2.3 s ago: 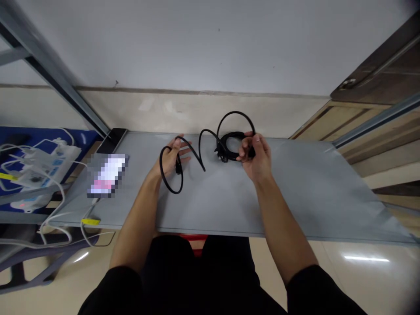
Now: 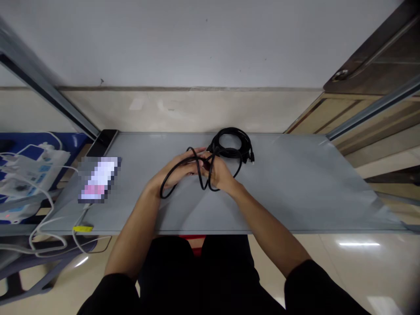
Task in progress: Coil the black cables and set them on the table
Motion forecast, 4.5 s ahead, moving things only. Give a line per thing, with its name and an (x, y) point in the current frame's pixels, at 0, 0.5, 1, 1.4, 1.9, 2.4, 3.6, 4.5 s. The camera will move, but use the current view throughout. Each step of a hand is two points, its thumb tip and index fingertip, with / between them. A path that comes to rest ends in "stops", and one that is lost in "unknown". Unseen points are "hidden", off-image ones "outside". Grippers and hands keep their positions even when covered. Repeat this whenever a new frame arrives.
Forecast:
black HDMI cable: (198, 170) (201, 167) (202, 145) (192, 158) (198, 172) (190, 165) (199, 167) (202, 178)
left hand: (204, 165)/(209, 150) (202, 162)/(201, 163) (159, 141)/(161, 149) (183, 153)/(183, 141) (195, 159)/(198, 151) (182, 148)/(190, 143) (188, 145)/(189, 161) (201, 157)/(199, 168)
right hand: (191, 169)/(196, 167) (196, 159)/(204, 166) (223, 143)/(226, 151) (206, 153)/(213, 163) (204, 149)/(200, 157) (204, 152)/(206, 158) (212, 143)/(209, 148) (203, 151)/(212, 161)

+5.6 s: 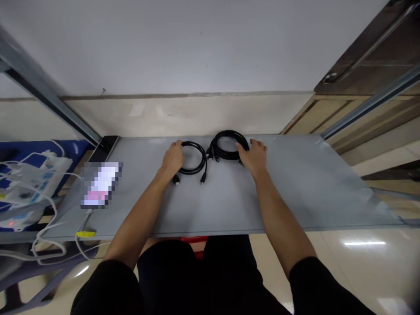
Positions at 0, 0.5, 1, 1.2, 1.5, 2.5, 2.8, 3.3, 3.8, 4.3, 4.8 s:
black HDMI cable: (191, 158) (189, 147) stops
black HDMI cable: (230, 144) (235, 136) (224, 145) (208, 149) (209, 148) (206, 146) (198, 140) (198, 144) (202, 167) (195, 171) (197, 155)
left hand: (178, 153)/(183, 146) (180, 143)/(180, 135) (214, 156)/(207, 149) (203, 156)/(199, 156) (202, 150)/(198, 154) (185, 144)/(188, 141) (142, 140)/(149, 135) (148, 135)/(161, 142) (204, 154)/(208, 154) (203, 167)/(206, 155) (189, 149)/(185, 144)
right hand: (237, 143)/(244, 141) (248, 134)/(246, 133) (250, 137)/(239, 144) (222, 146)/(222, 145) (227, 145)/(223, 155) (243, 134)/(231, 147) (254, 133)/(245, 139) (256, 130)/(243, 130) (197, 172)/(200, 166) (204, 161)/(212, 160) (213, 155)/(210, 148)

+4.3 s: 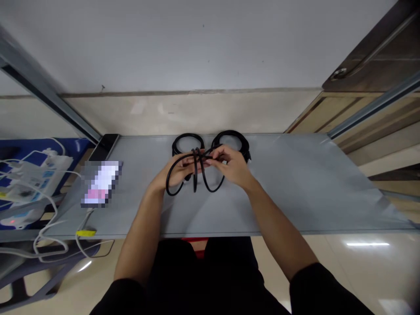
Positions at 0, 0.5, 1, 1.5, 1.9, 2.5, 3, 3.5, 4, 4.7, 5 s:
black HDMI cable: (196, 171) (198, 154) (204, 160) (204, 168) (204, 173) (208, 168) (212, 175) (202, 166) (191, 144) stops
black HDMI cable: (231, 143) (231, 143) (231, 143) (231, 143) (231, 143) (231, 143) (231, 143) (231, 143) (234, 140) (249, 131) (261, 132)
left hand: (205, 167)/(208, 155) (190, 148)/(186, 143) (192, 150)/(193, 138) (191, 158)/(199, 145) (197, 158)/(206, 152) (197, 163)/(200, 147) (196, 169)/(209, 153) (188, 156)/(197, 148) (179, 140)/(181, 133) stops
right hand: (206, 160)/(213, 159) (215, 155)/(211, 146) (217, 145)/(213, 140) (211, 151)/(214, 152) (208, 156)/(215, 158) (210, 150)/(207, 150) (209, 152)/(207, 159) (243, 137)/(244, 141) (247, 144)/(243, 143) (269, 128)/(260, 130) (277, 133)/(271, 138)

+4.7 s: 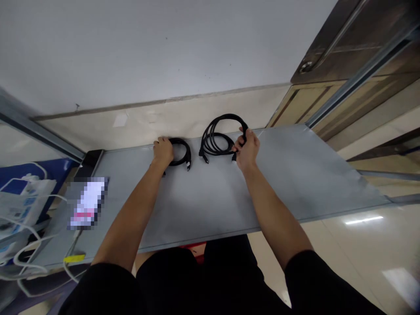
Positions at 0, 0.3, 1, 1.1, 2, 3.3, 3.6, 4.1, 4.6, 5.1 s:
black HDMI cable: (177, 151) (177, 151) (167, 153) stops
black HDMI cable: (226, 134) (236, 134) (198, 146) (197, 149) (193, 150) (183, 170) (182, 169) (181, 181) (177, 185) (179, 150)
left hand: (167, 148)/(166, 140) (167, 146)/(166, 140) (204, 163)/(194, 153) (205, 163)/(193, 156) (190, 164)/(183, 154) (129, 146)/(144, 150) (144, 147)/(163, 158) (186, 167)/(196, 172) (193, 196)/(198, 181) (149, 150)/(154, 145)
right hand: (248, 127)/(240, 130) (256, 131)/(250, 136) (214, 140)/(215, 143) (209, 143)/(212, 144) unknown

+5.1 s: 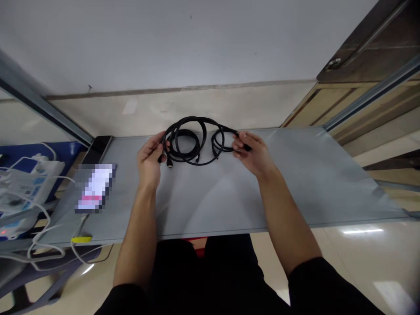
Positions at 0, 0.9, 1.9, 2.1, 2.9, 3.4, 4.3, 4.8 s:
black HDMI cable: (195, 140) (200, 166) (204, 169) (196, 161) (203, 171) (199, 163) (183, 137) (184, 141)
left hand: (161, 138)/(166, 134) (190, 149)/(192, 146) (199, 155)/(198, 147) (185, 144)/(189, 146) (190, 153)/(189, 163) (183, 145)/(184, 156) (172, 130)/(174, 125) (179, 137)/(175, 130)
right hand: (238, 133)/(237, 139) (208, 146)/(215, 152) (207, 148)/(202, 145) (212, 143)/(209, 134) (203, 146)/(205, 153) (207, 141)/(214, 158) (237, 142)/(246, 141) (237, 146)/(244, 146)

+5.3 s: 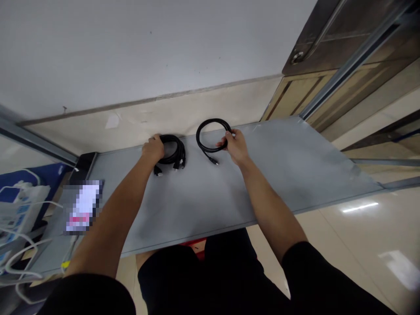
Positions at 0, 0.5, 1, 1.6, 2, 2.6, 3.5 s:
black HDMI cable: (170, 149) (171, 149) (162, 152) stops
black HDMI cable: (214, 136) (205, 136) (197, 138) (190, 142) (204, 153) (182, 157) (184, 157)
left hand: (164, 148)/(159, 140) (158, 137)/(160, 139) (191, 154)/(184, 153) (183, 154)/(182, 161) (209, 175)/(206, 169) (154, 150)/(156, 146) (119, 151)/(135, 151)
right hand: (225, 129)/(226, 132) (223, 123)/(223, 139) (214, 131)/(216, 139) (201, 137)/(204, 147) (209, 136)/(209, 143) (216, 130)/(209, 146) (240, 124)/(231, 132)

